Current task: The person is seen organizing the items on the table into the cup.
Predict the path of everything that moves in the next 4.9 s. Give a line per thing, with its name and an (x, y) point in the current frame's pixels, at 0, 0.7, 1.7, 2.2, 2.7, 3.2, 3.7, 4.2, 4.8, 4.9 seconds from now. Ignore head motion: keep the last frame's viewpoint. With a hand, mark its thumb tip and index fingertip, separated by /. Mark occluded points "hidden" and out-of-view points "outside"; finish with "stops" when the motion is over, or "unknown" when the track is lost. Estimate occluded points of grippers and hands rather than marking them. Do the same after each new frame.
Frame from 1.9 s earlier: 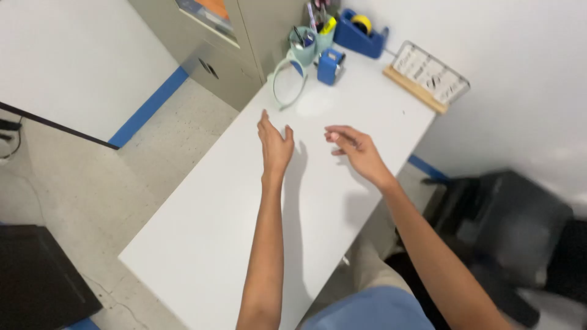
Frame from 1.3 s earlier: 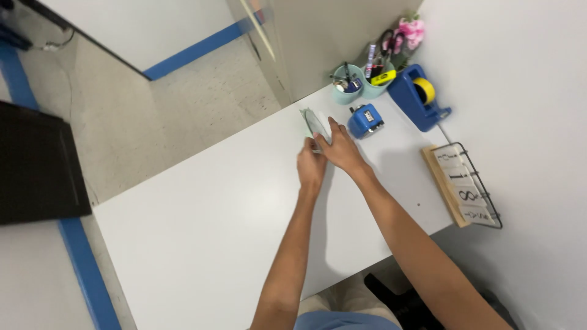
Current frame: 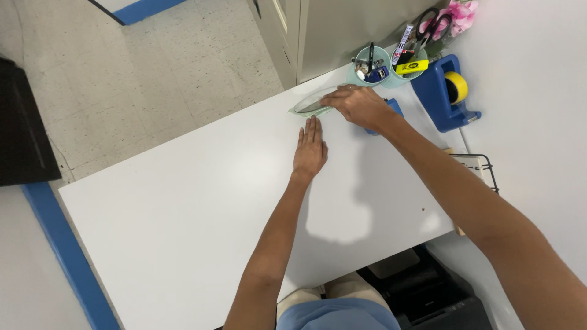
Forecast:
mint green tabletop mirror: (313, 105) (324, 92) stops
blue tape dispenser: (445, 93) (445, 93) (459, 91) (454, 102) (459, 100) (463, 90) (462, 87) (459, 86) (454, 90) (451, 92)
left hand: (323, 143)/(316, 120) (322, 143)/(313, 119) (427, 115)/(409, 109) (426, 122)/(419, 115) (432, 120)/(427, 116) (441, 106)/(421, 100) (442, 101)/(419, 89) (435, 97)/(412, 86) (433, 98)/(408, 83) (431, 97)/(405, 85)
right hand: (340, 104)/(324, 100) (347, 111)/(346, 89) (445, 125)/(461, 119) (433, 53)/(410, 64) (448, 43)/(410, 59) (459, 113)/(468, 110) (458, 123)/(463, 127) (456, 120)/(460, 118) (481, 188)/(486, 176) (482, 196)/(485, 188)

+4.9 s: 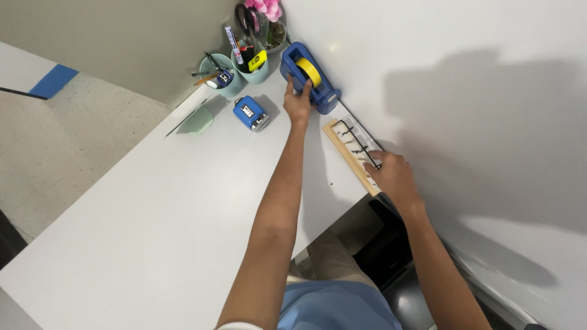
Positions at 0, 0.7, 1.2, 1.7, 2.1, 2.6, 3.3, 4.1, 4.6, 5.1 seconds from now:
flip calendar with wooden base: (356, 156) (358, 148) (359, 144) (368, 143) (368, 143) (361, 138) (363, 138) (364, 139) (367, 152) (367, 152)
left hand: (310, 81)/(289, 75) (350, 150)/(349, 156) (353, 149)/(353, 153) (354, 147)/(350, 146) (338, 127)/(327, 116) (338, 131)/(323, 116) (336, 125)/(323, 113) (338, 123)/(323, 110) (312, 124)/(301, 113) (303, 122)/(293, 112)
right hand: (365, 166)/(371, 155) (374, 146)/(375, 146) (375, 147)/(377, 144) (382, 193)/(390, 188) (375, 176)/(374, 174) (375, 173)/(372, 170) (378, 173)/(371, 170) (375, 172)/(373, 170) (372, 181)/(371, 179) (353, 190)/(349, 191)

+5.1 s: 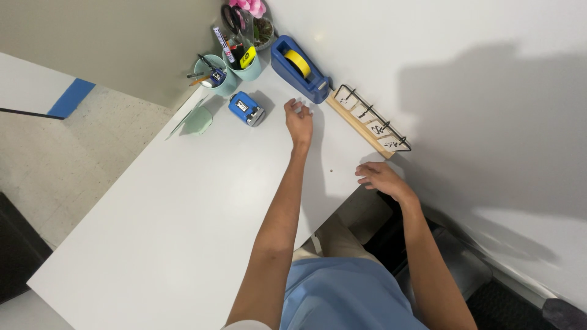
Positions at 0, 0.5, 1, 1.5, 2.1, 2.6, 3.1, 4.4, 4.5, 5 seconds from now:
blue crank pencil sharpener: (246, 108) (246, 108) (246, 108) (246, 108) (252, 114) (280, 110) (281, 112) (284, 119) stops
mint cup with paper clips: (215, 75) (215, 75) (215, 75) (215, 75) (215, 75) (215, 75) (215, 75) (212, 91) (210, 89) (204, 89)
mint cup with scissors and markers: (243, 61) (243, 61) (243, 61) (243, 61) (243, 61) (243, 61) (243, 61) (234, 64) stops
small dark blue stapler: (217, 77) (217, 77) (217, 77) (217, 77) (217, 77) (217, 77) (217, 77) (221, 93) (220, 92) (214, 92)
bunch of pens, pencil and white glue stick: (204, 74) (204, 74) (204, 74) (204, 74) (204, 74) (204, 74) (204, 74) (206, 94) (204, 94) (199, 94)
left hand: (305, 107)/(294, 98) (315, 125)/(308, 116) (309, 131)/(302, 121) (267, 146)/(247, 140) (267, 124)/(233, 103) (291, 121)/(260, 97) (285, 119)/(249, 104) (222, 100)/(239, 106) (221, 101)/(236, 105) (213, 100)/(227, 103)
right hand: (361, 168)/(357, 170) (376, 169)/(372, 166) (366, 174)/(360, 168) (323, 164)/(318, 159) (304, 165)/(300, 163) (310, 151)/(304, 149) (265, 78)/(265, 71) (247, 60)/(246, 47) stops

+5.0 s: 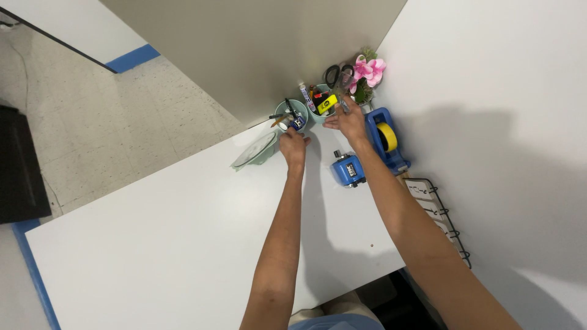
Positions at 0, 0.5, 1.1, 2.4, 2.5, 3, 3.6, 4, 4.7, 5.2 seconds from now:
blue crank pencil sharpener: (349, 171) (349, 171) (349, 171) (349, 171) (349, 171) (355, 167) (351, 143) (348, 141) (354, 135) (354, 135)
left hand: (290, 127)/(300, 133) (289, 126)/(298, 133) (285, 126)/(295, 132) (236, 170)/(240, 155) (236, 171)/(240, 156) (235, 172)/(239, 157) (236, 171)/(237, 157) (233, 174)/(226, 158) (246, 183)/(217, 173) (240, 179)/(216, 164)
right hand: (335, 104)/(338, 93) (336, 104)/(339, 93) (334, 106)/(339, 95) (324, 142)/(319, 137) (340, 143)/(335, 136) (345, 185)/(366, 169) (344, 157)/(359, 149) (340, 155)/(355, 146) (307, 125)/(315, 118) (298, 122)/(305, 110)

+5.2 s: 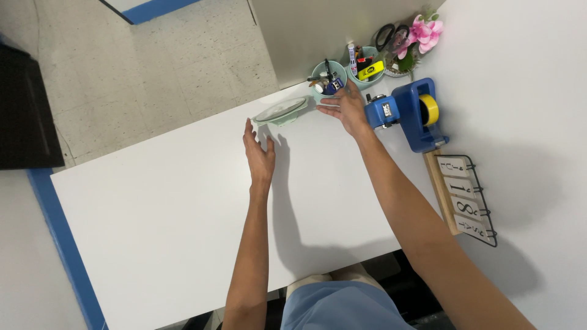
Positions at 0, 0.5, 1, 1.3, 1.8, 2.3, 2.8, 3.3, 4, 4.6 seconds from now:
mint cup with paper clips: (329, 80) (332, 84) (346, 105) (337, 168) (305, 209) (294, 221) (293, 225) (292, 227) (295, 228) (300, 227)
small dark blue stapler: (336, 85) (338, 90) (351, 110) (344, 172) (314, 207) (304, 219) (309, 226) (319, 234) (324, 227) (345, 192)
bunch of pens, pencil and white glue stick: (320, 81) (324, 85) (337, 103) (326, 168) (298, 206) (290, 216) (290, 218) (296, 218) (302, 214) (308, 204)
left hand: (271, 139)/(248, 120) (263, 130)/(258, 119) (277, 156)/(259, 145) (322, 188)/(296, 160) (310, 220)/(291, 191) (308, 229)/(281, 199) (309, 230)/(288, 196) (312, 233)/(292, 192) (299, 224)/(297, 200) (294, 204)/(295, 201)
right hand: (336, 88)/(342, 77) (342, 93)/(350, 82) (355, 117)/(360, 104) (352, 175)/(354, 156) (324, 204)/(319, 187) (313, 228)/(313, 201) (310, 232)/(310, 213) (334, 240)/(324, 220) (341, 238)/(327, 218) (362, 192)/(359, 190)

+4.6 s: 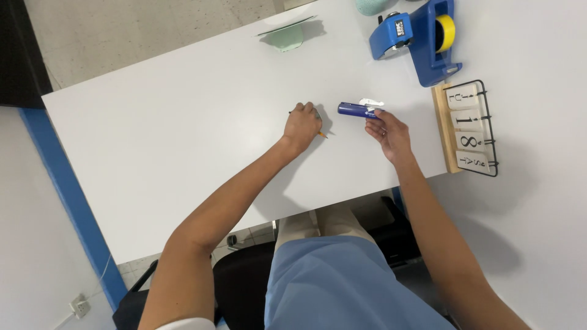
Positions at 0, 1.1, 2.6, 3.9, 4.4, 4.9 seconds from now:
mint cup with paper clips: (316, 122) (316, 122) (316, 122) (311, 122) (294, 115) (281, 107)
small dark blue stapler: (360, 110) (360, 120) (366, 123) stops
bunch of pens, pencil and white glue stick: (318, 130) (290, 114) (348, 126) hidden hidden (332, 147)
left hand: (304, 130)/(305, 127) (291, 126)/(296, 112) (354, 91)/(348, 118) (317, 141)/(303, 102) (301, 138)/(289, 95) (295, 127)/(273, 79)
right hand: (377, 112)/(373, 113) (378, 121)/(372, 126) (339, 144)/(343, 125) (322, 131)/(311, 124) (311, 125)/(299, 114) (318, 107)/(303, 87)

